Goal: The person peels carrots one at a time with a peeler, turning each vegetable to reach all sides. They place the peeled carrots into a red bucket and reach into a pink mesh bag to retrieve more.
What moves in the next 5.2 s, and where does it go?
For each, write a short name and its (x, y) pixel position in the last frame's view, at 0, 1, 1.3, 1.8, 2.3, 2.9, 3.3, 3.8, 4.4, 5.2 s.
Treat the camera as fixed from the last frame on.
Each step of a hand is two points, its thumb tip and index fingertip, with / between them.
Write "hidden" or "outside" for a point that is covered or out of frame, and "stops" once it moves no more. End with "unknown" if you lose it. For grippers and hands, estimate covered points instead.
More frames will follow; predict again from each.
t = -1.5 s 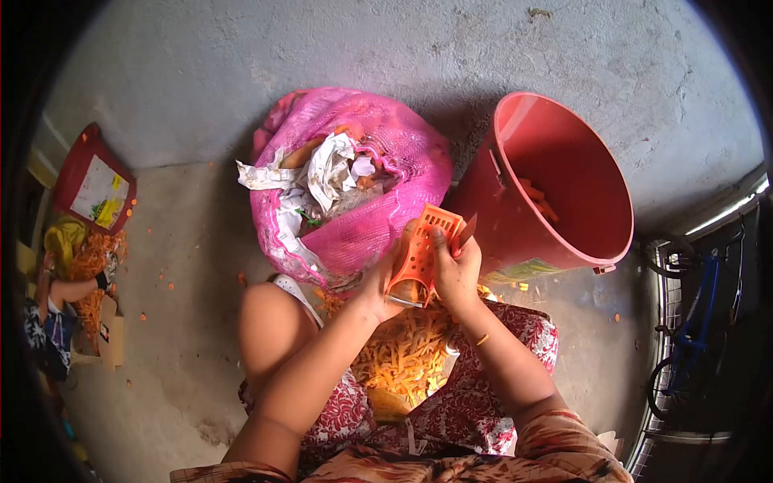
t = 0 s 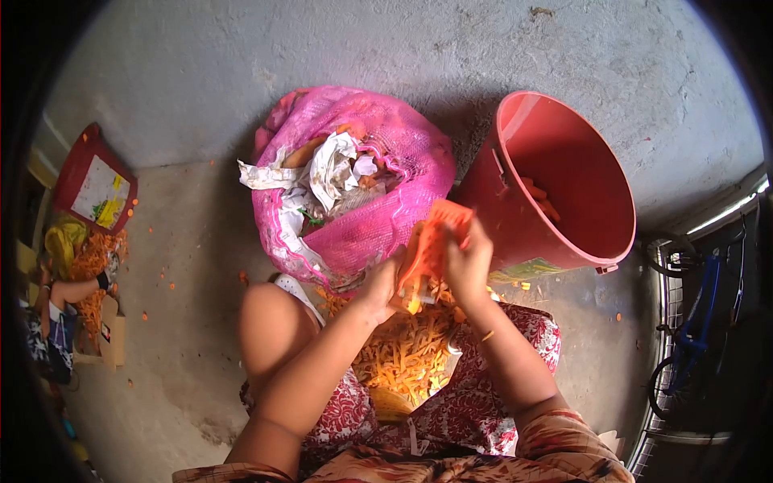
orange plastic peeler: (431, 250) (417, 260) (497, 209) (512, 208) (458, 226) (440, 236) (506, 204) (493, 210) (466, 221) (429, 238)
small red-handled knife: (464, 235) (448, 244) (534, 204) (552, 209) (495, 220) (476, 226) (540, 205) (531, 199) (500, 208) (460, 216)
thick carrot: (412, 272) (407, 297) (422, 286) (413, 274) (414, 278) (415, 283) (413, 278) (402, 281) (398, 292) (409, 300)
left hand: (405, 248)/(427, 252) (398, 251)/(422, 254) (417, 267)/(437, 270) (412, 261)/(428, 257) (407, 250)/(432, 259) (432, 302)/(429, 261) (423, 305)/(416, 259) (410, 262)/(419, 266) (420, 276)/(416, 270) (426, 293)/(429, 275)
right hand: (441, 225)/(449, 226) (427, 235)/(428, 233) (521, 188)/(519, 193) (538, 188)/(529, 189) (470, 207)/(472, 204) (455, 212)/(461, 217) (532, 186)/(528, 190) (515, 185)/(511, 185) (480, 196)/(477, 200) (440, 210)/(438, 207)

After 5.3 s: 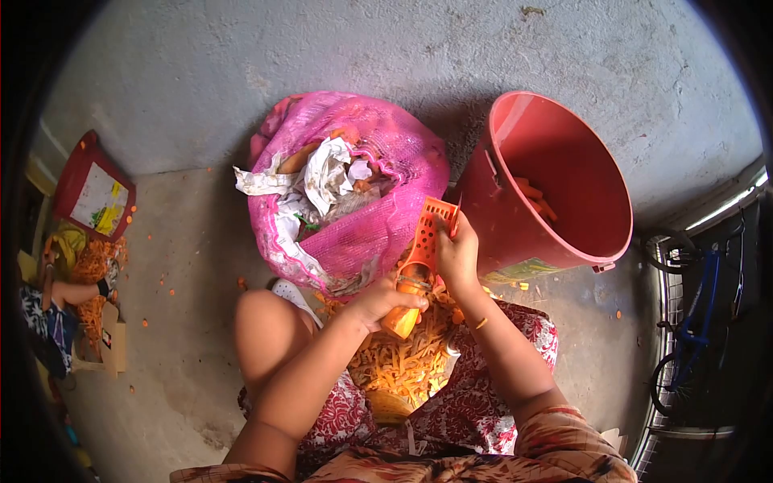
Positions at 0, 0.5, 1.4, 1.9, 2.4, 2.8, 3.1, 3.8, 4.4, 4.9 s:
orange plastic peeler: (425, 242) (438, 233) (425, 242) (442, 231) (482, 216) (452, 231) (457, 228) (461, 218) (428, 244) (472, 214)
small red-handled knife: (454, 221) (473, 216) (456, 223) (482, 211) (520, 207) (486, 217) (493, 216) (494, 205) (459, 226) (503, 204)
left hand: (425, 302)/(428, 282) (424, 310)/(426, 283) (424, 321)/(428, 290) (423, 307)/(425, 277) (416, 311)/(423, 271) (420, 309)/(433, 272) (423, 313)/(430, 280) stops
right hand: (437, 217)/(435, 214) (452, 213)/(452, 209) (440, 218)/(438, 216) (461, 205)/(455, 211) (503, 194)/(499, 195) (470, 210)/(471, 212) (474, 210)/(471, 208) (479, 198)/(477, 202) (443, 222)/(440, 218) (494, 194)/(493, 199)

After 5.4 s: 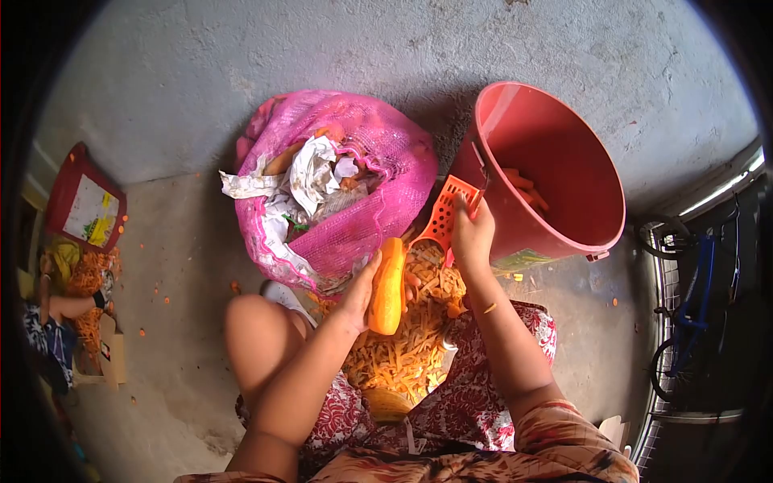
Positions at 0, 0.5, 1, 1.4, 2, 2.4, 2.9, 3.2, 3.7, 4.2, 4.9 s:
orange plastic peeler: (443, 219) (463, 211) (464, 215) (433, 236) (420, 241) (441, 229) (453, 223) (453, 231) (437, 255) (411, 306) (440, 240)
small red-handled knife: (476, 203) (496, 203) (498, 199) (472, 220) (453, 221) (471, 210) (481, 204) (479, 208) (444, 231) (450, 226) (460, 218)
thick carrot: (388, 287) (396, 295) (389, 267) (401, 269) (404, 274) (398, 279) (371, 272) (362, 271) (376, 269) (406, 267) (401, 260)
left hand: (379, 251)/(409, 262) (391, 256)/(419, 284) (405, 272)/(396, 263) (406, 275)/(395, 262) (412, 276)/(402, 264) (408, 278)/(399, 269) (350, 236)/(364, 243) (331, 240)/(347, 247) (367, 234)/(369, 241) (409, 267)/(405, 251) (409, 287)/(407, 253)
right hand: (458, 195)/(456, 196) (485, 189)/(484, 198) (480, 190)/(474, 190) (454, 210)/(447, 212) (435, 214)/(429, 209) (457, 203)/(449, 207) (466, 198)/(459, 201) (463, 203)/(456, 206) (441, 237)/(447, 239) (404, 265)/(387, 268) (447, 216)/(444, 215)

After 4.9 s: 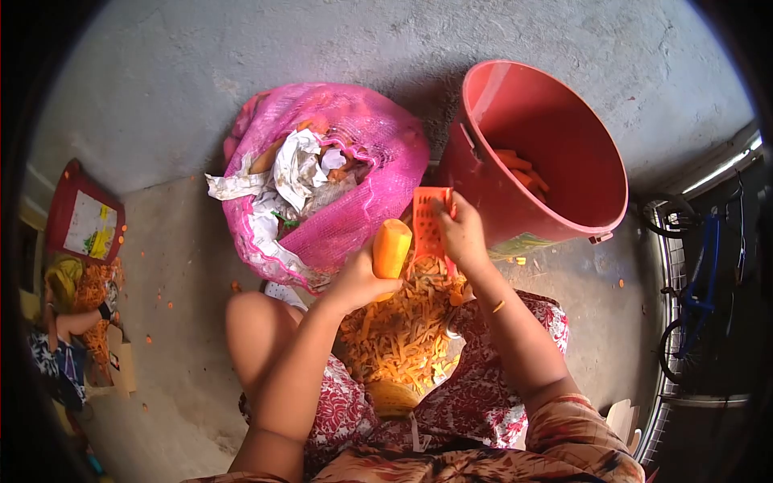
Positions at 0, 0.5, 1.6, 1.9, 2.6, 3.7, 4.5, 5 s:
orange plastic peeler: (429, 228) (432, 208) (432, 210) (421, 226) (441, 209) (419, 262) (443, 276) (435, 264)
small red-handled knife: (449, 204) (470, 182) (465, 180) (447, 197) (472, 182) (419, 238) (434, 250) (429, 245)
thick carrot: (390, 251) (408, 260) (406, 278) (409, 279) (409, 283) (391, 357) (516, 137) (516, 137)
left hand: (400, 279)/(396, 244) (423, 275)/(417, 249) (415, 297)/(411, 267) (422, 295)/(420, 267) (414, 294)/(407, 269) (373, 359)/(386, 348) (332, 172)/(326, 167) (270, 158)/(263, 148)
right hand: (435, 203)/(432, 202) (451, 171)/(436, 179) (446, 169)/(437, 181) (428, 194)/(415, 200) (455, 174)/(447, 183) (422, 248)/(426, 246) (445, 258)/(447, 253) (439, 248)/(441, 245)

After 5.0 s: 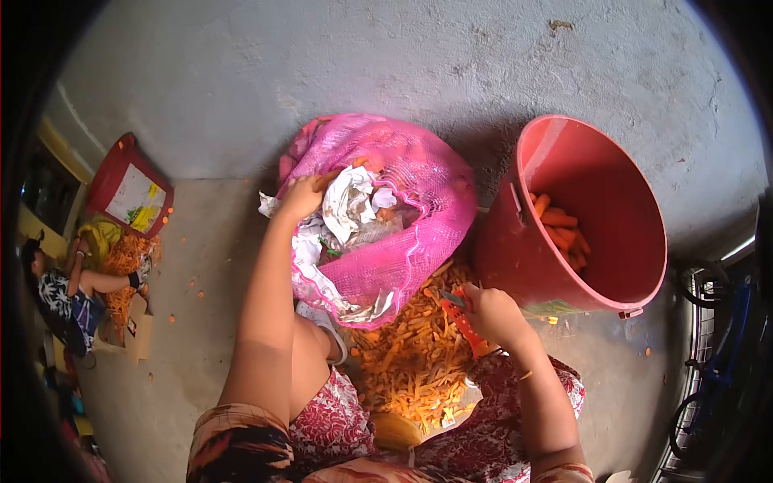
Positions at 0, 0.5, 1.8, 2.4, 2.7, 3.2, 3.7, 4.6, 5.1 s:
orange plastic peeler: (463, 320) (452, 319) (425, 373) (432, 350) (417, 361) (444, 333) (426, 355) (440, 337) (418, 358)
small red-handled knife: (460, 301) (448, 294) (429, 332) (437, 319) (420, 331) (452, 301) (432, 318) (423, 322) (417, 324)
long thick carrot: (321, 181) (328, 187) (397, 357) (393, 328) (401, 333) (400, 344) (394, 320) (409, 334) (393, 323)
left hand: (323, 186)/(317, 174) (335, 200)/(321, 190) (390, 372)/(370, 349) (376, 351)/(357, 328) (386, 356)/(366, 331) (385, 369)/(367, 344) (378, 345)/(360, 324) (385, 361)/(371, 336) (374, 343)/(361, 324)
right hand: (469, 305)/(472, 302) (455, 300)/(461, 297) (438, 351)/(447, 344) (435, 337)/(436, 329) (426, 344)/(436, 341) (454, 319)/(464, 315) (434, 335)/(444, 330) (450, 320)/(455, 318) (426, 339)/(434, 335)

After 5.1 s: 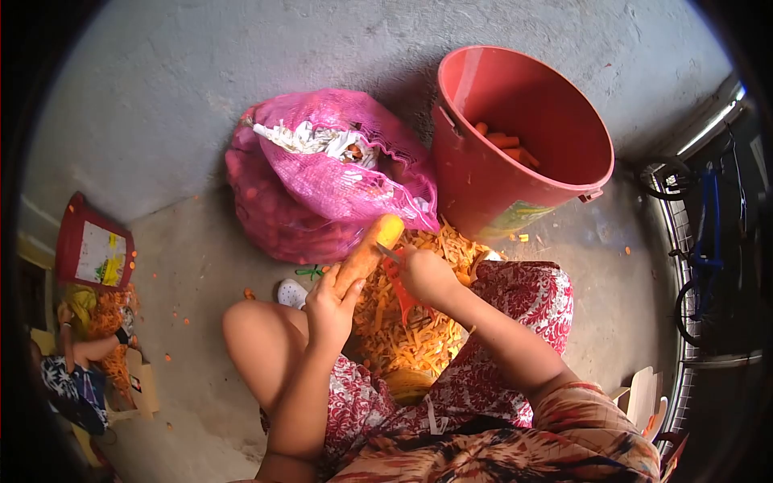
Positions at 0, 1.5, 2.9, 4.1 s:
orange plastic peeler: (402, 287) (602, 236) (477, 340) (513, 367)
small red-handled knife: (391, 255) (635, 219) hidden (561, 300)
long thick carrot: (367, 255) hidden hidden (490, 335)
left hand: (356, 283)/(339, 270) (392, 280)/(368, 268) (378, 332)/(376, 328) (456, 331)/(501, 330)
right hand: (404, 266)/(410, 261) (616, 211)/(609, 215) (490, 327)/(485, 324) (555, 302)/(529, 302)

